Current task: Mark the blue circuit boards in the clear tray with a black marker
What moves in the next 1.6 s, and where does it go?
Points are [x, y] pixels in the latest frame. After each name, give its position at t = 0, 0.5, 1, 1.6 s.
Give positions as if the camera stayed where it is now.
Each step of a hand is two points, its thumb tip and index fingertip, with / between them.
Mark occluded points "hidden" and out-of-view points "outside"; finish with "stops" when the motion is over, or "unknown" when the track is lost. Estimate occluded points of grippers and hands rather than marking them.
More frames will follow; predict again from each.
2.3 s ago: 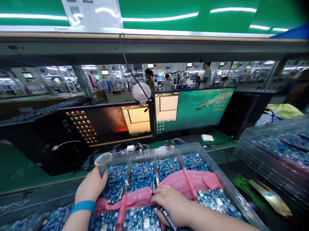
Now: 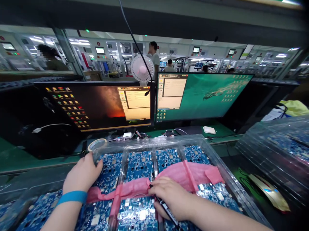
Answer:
black marker: [166, 208] [167, 210] [167, 210] [171, 210]

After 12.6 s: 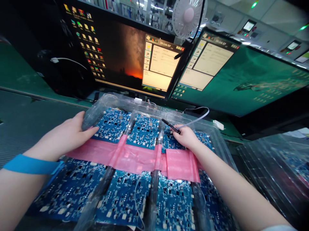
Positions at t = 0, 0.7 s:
white cable: [201, 117] [192, 118]

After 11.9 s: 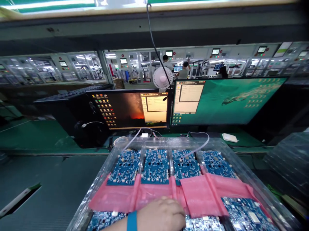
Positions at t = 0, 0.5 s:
left hand: outside/[186, 225] outside/[179, 224]

